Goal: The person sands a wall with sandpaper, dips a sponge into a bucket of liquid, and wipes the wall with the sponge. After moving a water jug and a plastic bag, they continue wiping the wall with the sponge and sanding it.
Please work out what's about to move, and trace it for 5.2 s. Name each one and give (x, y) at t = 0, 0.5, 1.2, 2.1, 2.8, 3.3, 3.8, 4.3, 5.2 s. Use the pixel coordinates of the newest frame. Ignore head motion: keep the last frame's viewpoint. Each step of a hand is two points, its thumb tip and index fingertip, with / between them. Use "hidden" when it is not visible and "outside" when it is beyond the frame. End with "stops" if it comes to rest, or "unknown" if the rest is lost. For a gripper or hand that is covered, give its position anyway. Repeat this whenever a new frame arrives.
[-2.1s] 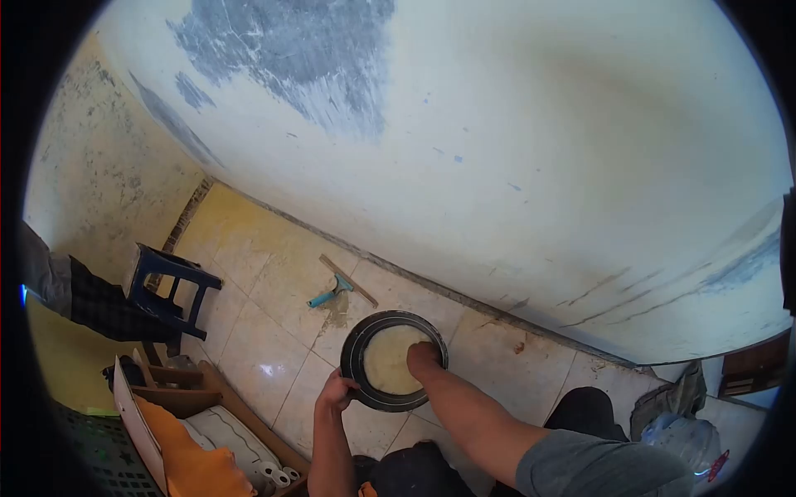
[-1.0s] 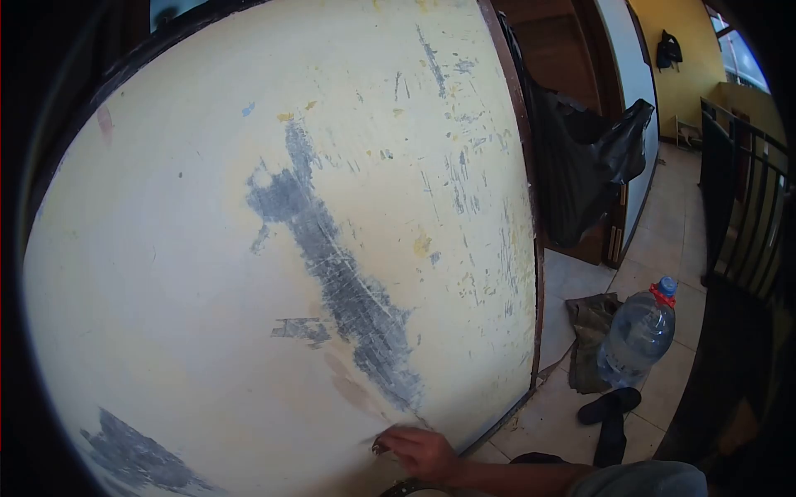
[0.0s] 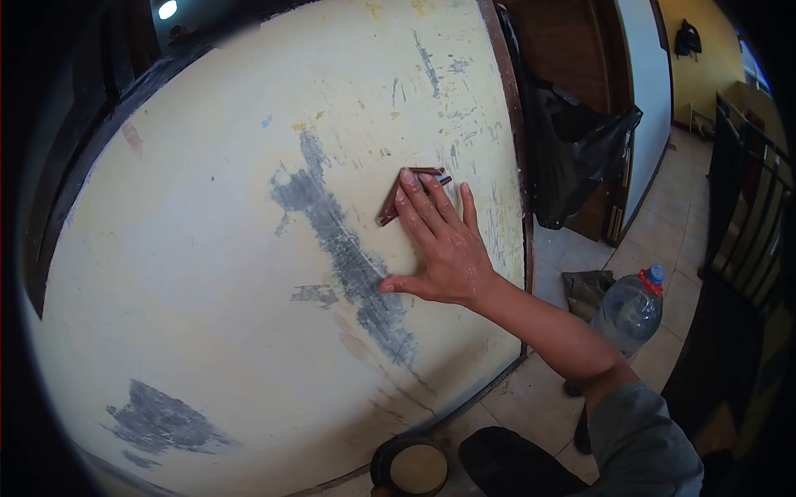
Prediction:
folded reddish-brown sandpaper: (407, 189) (454, 259) (458, 258) (499, 175) (498, 262) (481, 179) (464, 58) (390, 9) (388, 423)
left hand: (396, 477)/(395, 472) (395, 492)/(391, 485) (217, 295)/(168, 265) (228, 259)/(160, 208) (228, 255)/(162, 208) (226, 253)/(163, 205) (219, 254)/(154, 210) (214, 257)/(152, 213) (215, 267)/(160, 235)
right hand: (389, 297)/(407, 204) (427, 329)/(444, 252) (426, 322)/(449, 247) (456, 255)/(503, 190) (459, 316)/(493, 256) (441, 248)/(480, 184) (396, 135)/(456, 64) (322, 104)/(382, 13) (390, 418)/(394, 415)

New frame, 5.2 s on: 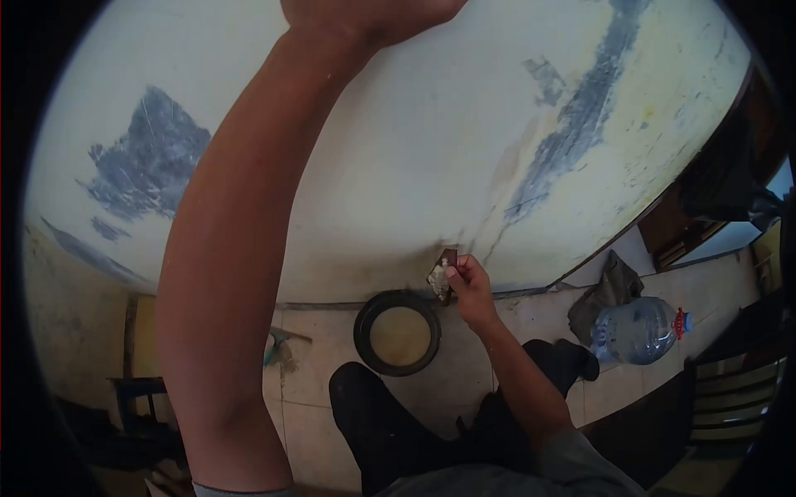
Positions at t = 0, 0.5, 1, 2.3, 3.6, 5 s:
folded reddish-brown sandpaper: (443, 275) (410, 312) (393, 331) hidden (593, 217) (630, 182)

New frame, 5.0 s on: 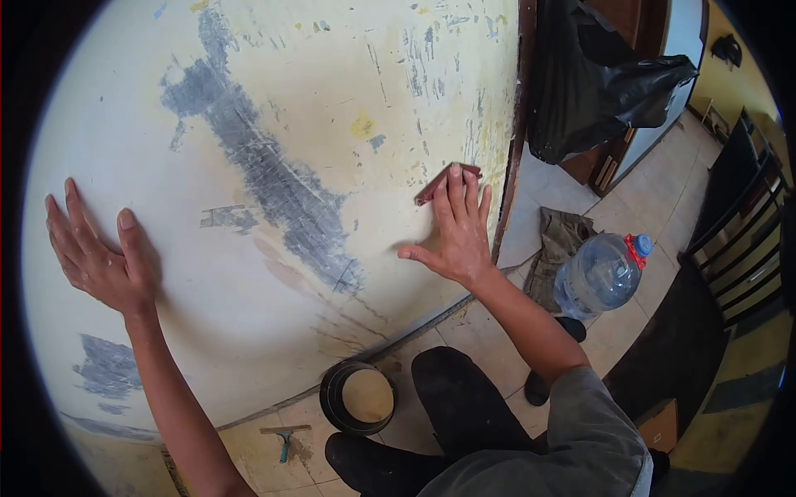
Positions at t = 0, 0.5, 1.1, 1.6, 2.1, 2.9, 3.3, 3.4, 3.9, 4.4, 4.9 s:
folded reddish-brown sandpaper: (448, 180) (454, 124) (439, 199) (454, 199) (479, 208) (492, 125) (489, 91) (491, 104) (488, 33) outside outside
right hand: (400, 252)/(441, 177) (386, 223)/(440, 140) (397, 265)/(438, 194) (402, 252)/(449, 182) (421, 231)/(485, 198) (432, 206)/(491, 133) (432, 186)/(485, 104) (431, 193)/(485, 117) (419, 133)/(484, 44) (399, 104)/(482, 12) (409, 102)/(486, 3)

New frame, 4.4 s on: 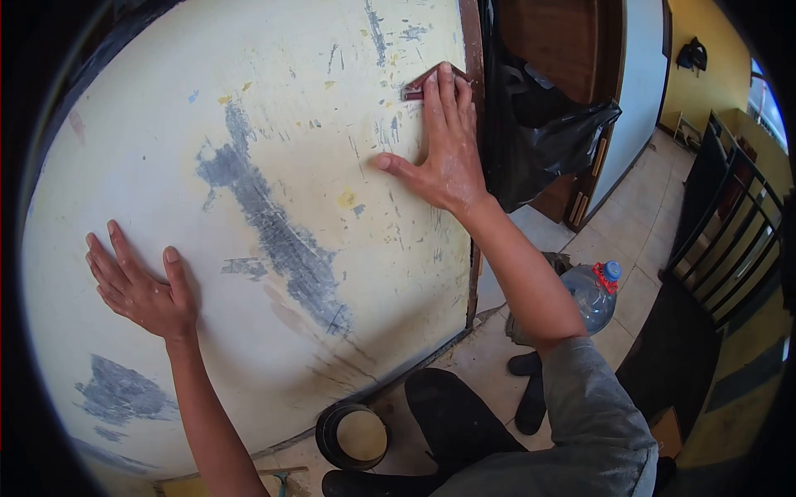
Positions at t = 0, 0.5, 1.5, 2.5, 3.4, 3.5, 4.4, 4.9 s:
folded reddish-brown sandpaper: (437, 81) (437, 82) (438, 90) (411, 27) (408, 135) (405, 95) (376, 58) outside
right hand: (373, 179)/(435, 95) (381, 177)/(438, 87) (379, 178)/(437, 93) (345, 133)/(409, 35) (352, 212)/(405, 115) (349, 188)/(402, 87) (340, 135)/(384, 39) (299, 22)/outside

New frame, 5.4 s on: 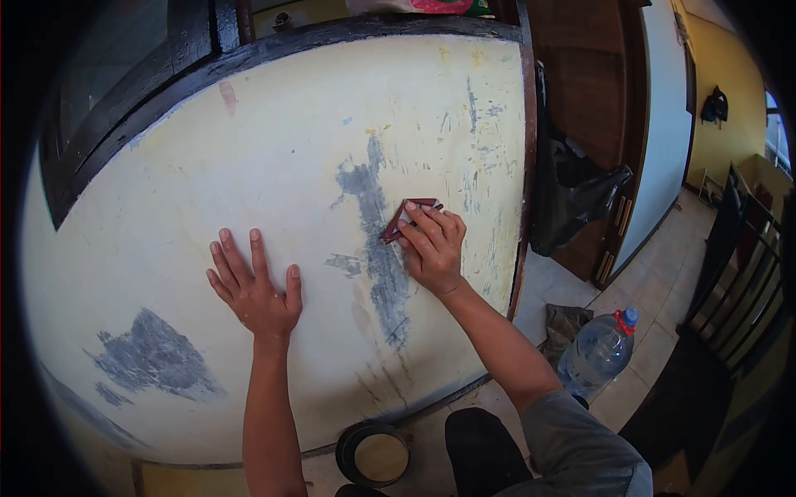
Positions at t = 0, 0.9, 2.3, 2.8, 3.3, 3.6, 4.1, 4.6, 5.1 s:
folded reddish-brown sandpaper: (408, 216) (441, 202) (447, 219) (447, 254) (456, 261) (444, 196) (499, 270) (438, 380) (376, 407)
left hand: (288, 263)/(251, 230) (350, 345)/(293, 314) (367, 334)/(298, 314) (366, 335)/(299, 314) (365, 335)/(298, 316) (366, 334)/(299, 314) (365, 335)/(302, 314) (384, 371)/(328, 343) (368, 400)/(369, 402)
right hand: (404, 238)/(407, 221) (398, 264)/(436, 209) (399, 281)/(439, 226) (404, 304)/(440, 250) (412, 305)/(446, 252) (405, 253)/(435, 202) (499, 275)/(500, 273) (445, 371)/(437, 370) (397, 404)/(399, 402)

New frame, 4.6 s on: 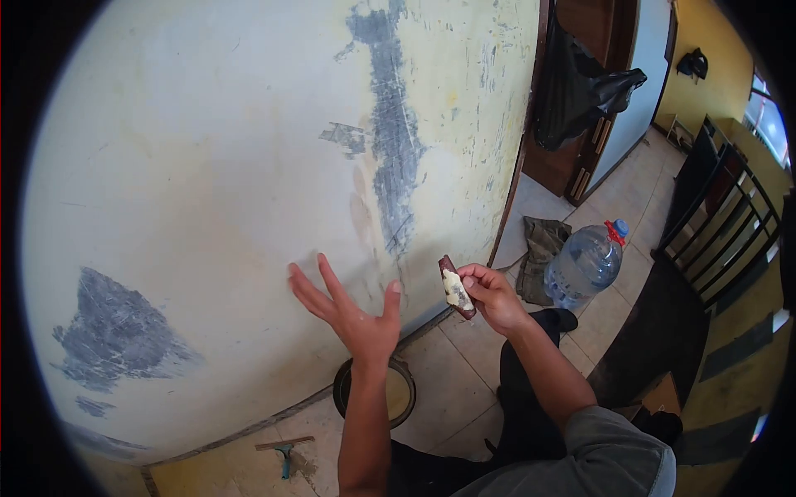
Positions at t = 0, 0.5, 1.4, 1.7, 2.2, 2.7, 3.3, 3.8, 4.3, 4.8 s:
folded reddish-brown sandpaper: (456, 288) (379, 335) hidden hidden hidden (385, 382) (387, 400) (386, 387) (381, 388) (387, 386)
left hand: (396, 283)/(324, 255) (368, 327)/(369, 330) (384, 403)/(371, 402) (392, 401)/(378, 400) (385, 396)/(379, 402) (389, 392)/(385, 387) (386, 394)/(382, 396) (391, 385)/(391, 388) (384, 384)/(383, 389) (389, 384)/(386, 381)
right hand: (464, 276)/(453, 276) (403, 327)/(404, 324) (471, 331)/(473, 324) (459, 327)/(466, 321) (459, 326)/(467, 324) (468, 321)/(461, 322) (466, 323)/(461, 325) (460, 326)/(457, 329) (460, 327)/(459, 324) (451, 328)/(461, 324)

